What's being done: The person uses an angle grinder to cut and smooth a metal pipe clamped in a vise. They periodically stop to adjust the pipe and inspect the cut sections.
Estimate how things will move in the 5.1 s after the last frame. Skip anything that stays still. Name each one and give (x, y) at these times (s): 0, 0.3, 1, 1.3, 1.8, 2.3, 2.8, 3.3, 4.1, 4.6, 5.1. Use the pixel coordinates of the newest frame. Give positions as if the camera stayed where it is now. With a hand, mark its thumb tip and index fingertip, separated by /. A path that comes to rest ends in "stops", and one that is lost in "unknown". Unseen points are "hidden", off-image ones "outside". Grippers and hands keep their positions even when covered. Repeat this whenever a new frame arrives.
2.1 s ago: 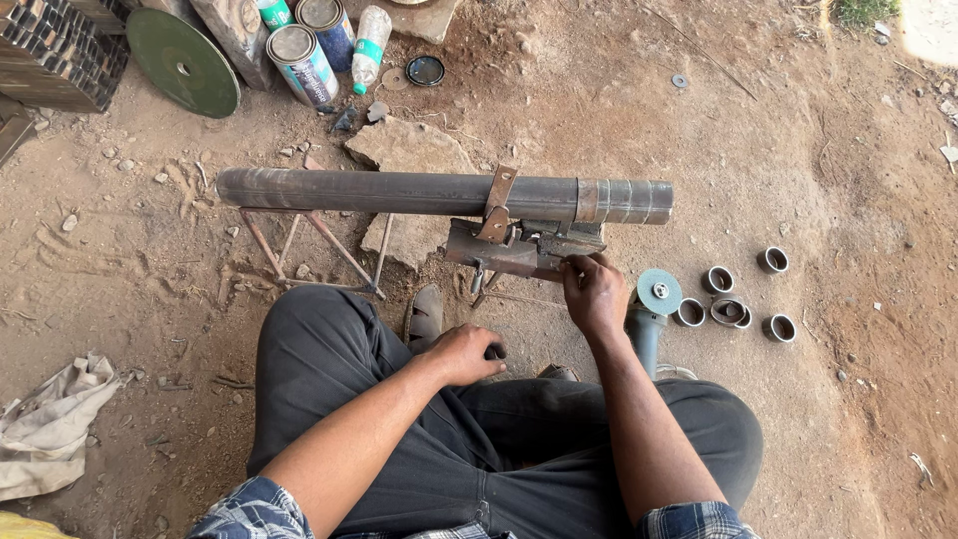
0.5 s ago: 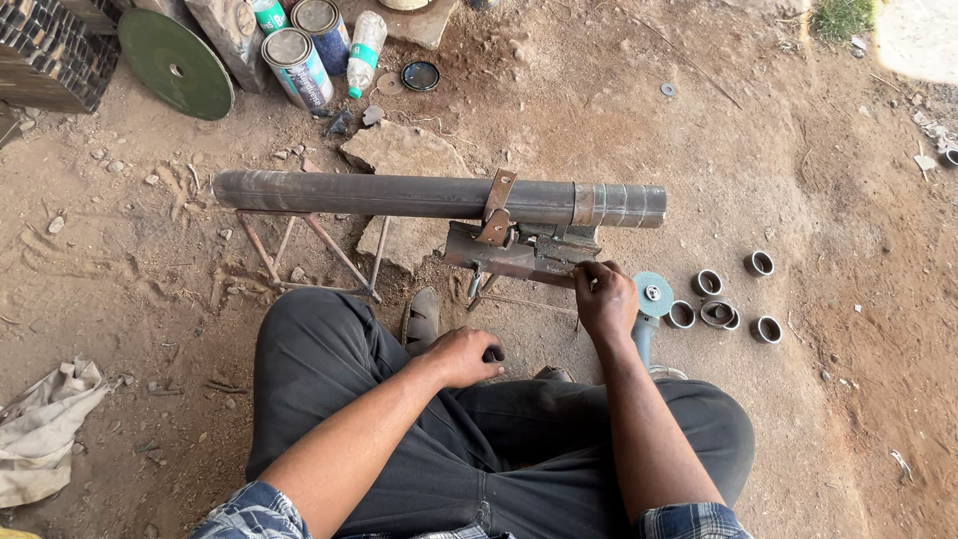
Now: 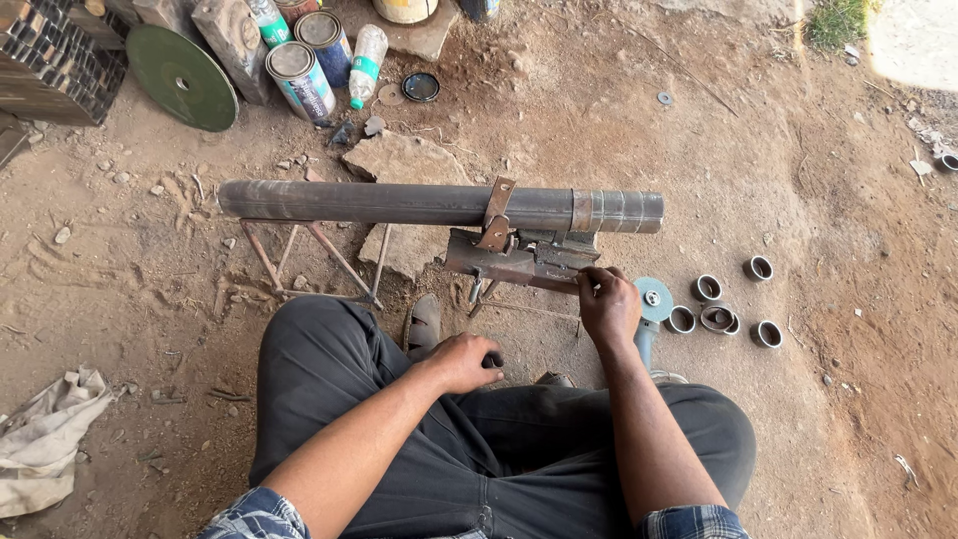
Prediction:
silver metal spring: (474, 290) (474, 290) (474, 290) (474, 290) (474, 290) (474, 290) (476, 303) (475, 307) (468, 302) (458, 304) (455, 304)
left hand: (501, 380)/(496, 362) (498, 377)/(494, 362) (486, 349)/(482, 336) (481, 346)/(477, 326) (477, 344)/(475, 321) (487, 325)/(460, 280) (488, 328)/(465, 296) (489, 333)/(479, 333) (488, 319)/(466, 341) (471, 307)/(461, 307) (467, 312)/(455, 311)
right hand: (579, 277)/(583, 273) (580, 284)/(582, 281) (583, 290)/(586, 287) (568, 282)/(574, 278) (574, 291)/(580, 287) (605, 310)/(610, 305) (571, 318)/(575, 312) (562, 325)/(565, 319) (557, 320)/(561, 314) stops

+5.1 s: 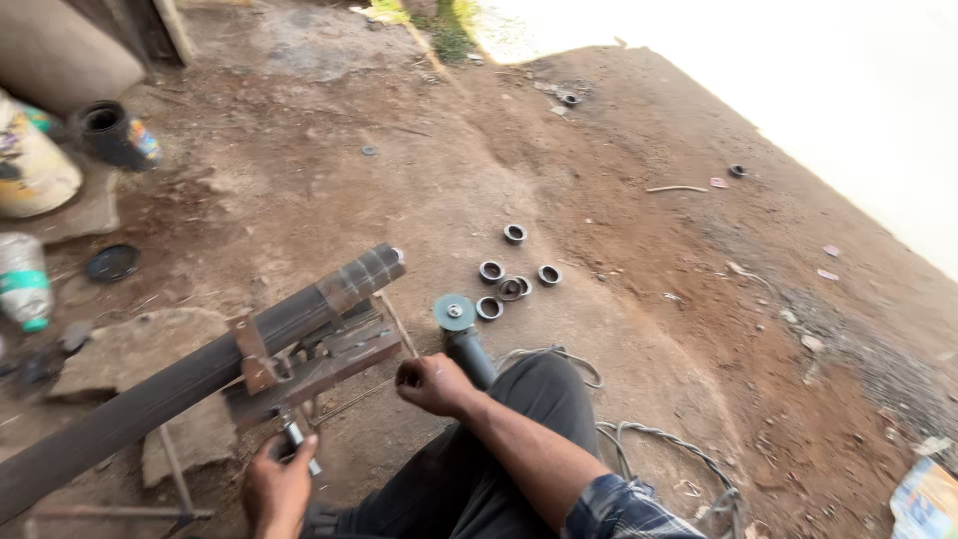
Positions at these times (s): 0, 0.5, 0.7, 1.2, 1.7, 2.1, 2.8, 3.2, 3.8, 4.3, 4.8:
silver metal spring: (298, 442) (317, 423) (311, 417) (313, 425) (323, 427) (324, 428) (325, 428) (342, 414) (346, 418) (298, 424) (283, 430)
left hand: (315, 440)/(303, 447) (335, 418)/(323, 421) (328, 421)/(313, 417) (331, 422)/(328, 423) (331, 416)/(325, 414) (328, 418)/(324, 413) (330, 420)/(331, 419) (348, 404)/(351, 406) (347, 407)/(352, 408) (307, 431)/(298, 426) (290, 431)/(283, 430)
right hand: (402, 391)/(400, 385) (427, 407)/(425, 399) (427, 413)/(424, 404) (415, 395)/(410, 393) (415, 405)/(413, 396) (413, 408)/(411, 398) (411, 406)/(410, 397) (409, 406)/(408, 399) stops

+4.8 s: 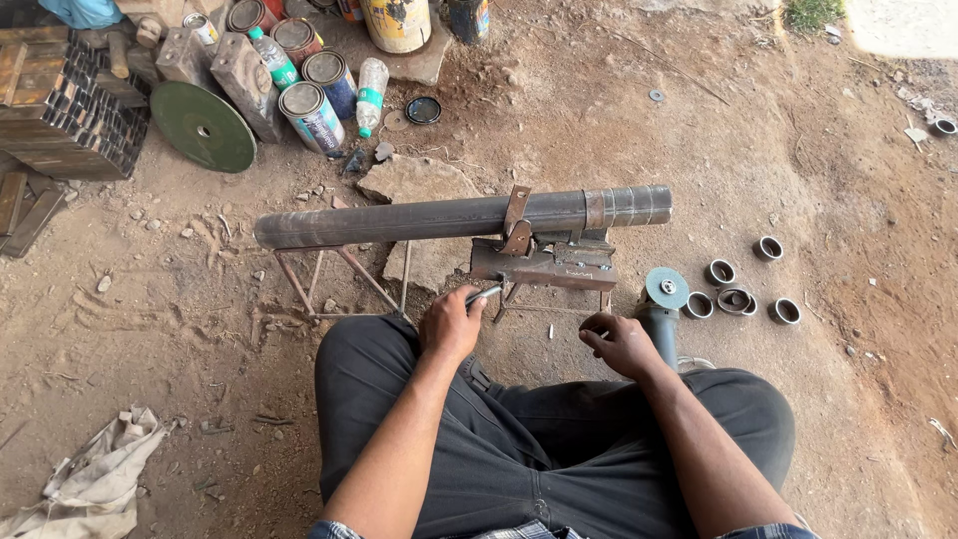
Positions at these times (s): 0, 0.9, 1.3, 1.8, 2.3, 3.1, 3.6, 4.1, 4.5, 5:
silver metal spring: (481, 296) (501, 311) (516, 312) (513, 309) (538, 300) (513, 304) (508, 298) (521, 318) (528, 308) (522, 303)
left hand: (482, 301)/(475, 296) (507, 325)/(496, 325) (524, 314)/(523, 312) (514, 299)/(518, 309) (550, 296)/(544, 299) (534, 310)/(530, 316) (521, 299)/(520, 288) (519, 296)/(526, 299) (511, 294)/(521, 300) (512, 295)/(516, 303)
right hand: (580, 333)/(581, 331) (579, 337)/(581, 334) (579, 337)/(580, 334) (578, 338)/(580, 334) (579, 334)/(580, 329) (538, 336)/(537, 322) (535, 357)/(539, 349) (509, 368)/(532, 313) (541, 332)/(540, 315) (518, 342)/(523, 319)

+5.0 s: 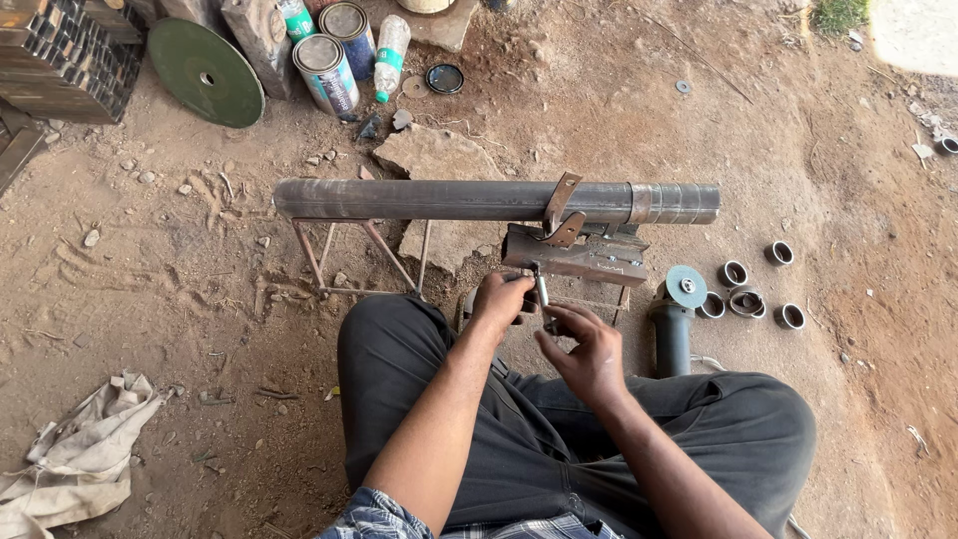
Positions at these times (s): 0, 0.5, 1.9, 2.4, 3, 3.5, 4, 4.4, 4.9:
silver metal spring: (542, 292) (557, 271) (538, 292) (551, 291) (549, 297) (541, 301) stops
right hand: (540, 333)/(546, 310) (582, 259)/(579, 255) (532, 333)/(536, 318) (572, 311)/(567, 304) (562, 320)/(561, 301) (552, 319)/(551, 296) (546, 310)/(548, 298) (553, 304)/(549, 294) (555, 299)/(552, 295)

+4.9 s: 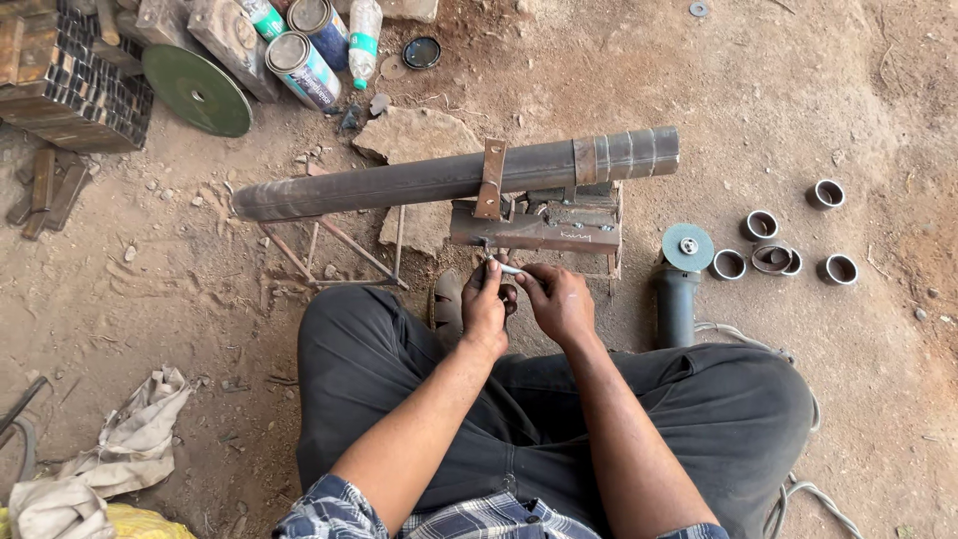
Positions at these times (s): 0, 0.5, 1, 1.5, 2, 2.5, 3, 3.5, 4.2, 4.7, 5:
silver metal spring: (509, 269) (507, 267) (509, 267) (487, 283) (483, 284) (483, 268) (474, 251) (491, 270) (500, 268) (495, 267) (503, 268)
left hand: (494, 262)/(507, 258) (490, 259)/(499, 248) (498, 259)/(507, 253) (487, 260)/(497, 265) (491, 259)/(494, 270) (479, 266)/(474, 268) (468, 257)/(468, 242) (490, 285)/(481, 273) (508, 271)/(514, 271) (503, 269)/(498, 270) (511, 267)/(518, 266)
right hand: (520, 273)/(522, 269) (521, 273)/(525, 271) (519, 275)/(527, 273) (492, 295)/(500, 289) (495, 301)/(504, 297) (495, 302)/(501, 296) (492, 303)/(498, 296) (492, 302)/(500, 298) (512, 279)/(520, 272) (502, 297)/(508, 281) (515, 284)/(526, 266)

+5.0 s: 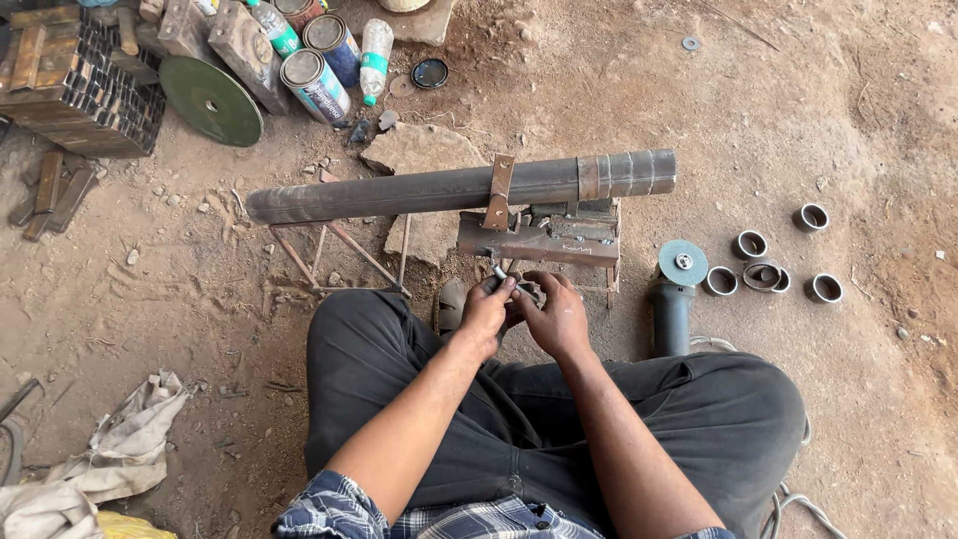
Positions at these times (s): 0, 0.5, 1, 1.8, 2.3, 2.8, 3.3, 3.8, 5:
silver metal spring: (504, 279) (504, 272) (480, 266) (486, 261) (487, 261) (506, 295) (515, 290) (511, 291) (501, 264)
left hand: (512, 278)/(518, 278) (511, 280)/(516, 281) (486, 274)/(481, 263) (482, 260)/(480, 256) (489, 264)/(481, 258) (506, 280)/(499, 284) (511, 276)/(513, 284) (513, 278)/(506, 284) (502, 275)/(502, 284)
right hand: (517, 294)/(527, 276) (519, 293)/(521, 270) (513, 311)/(521, 288) (514, 337)/(519, 319) stops

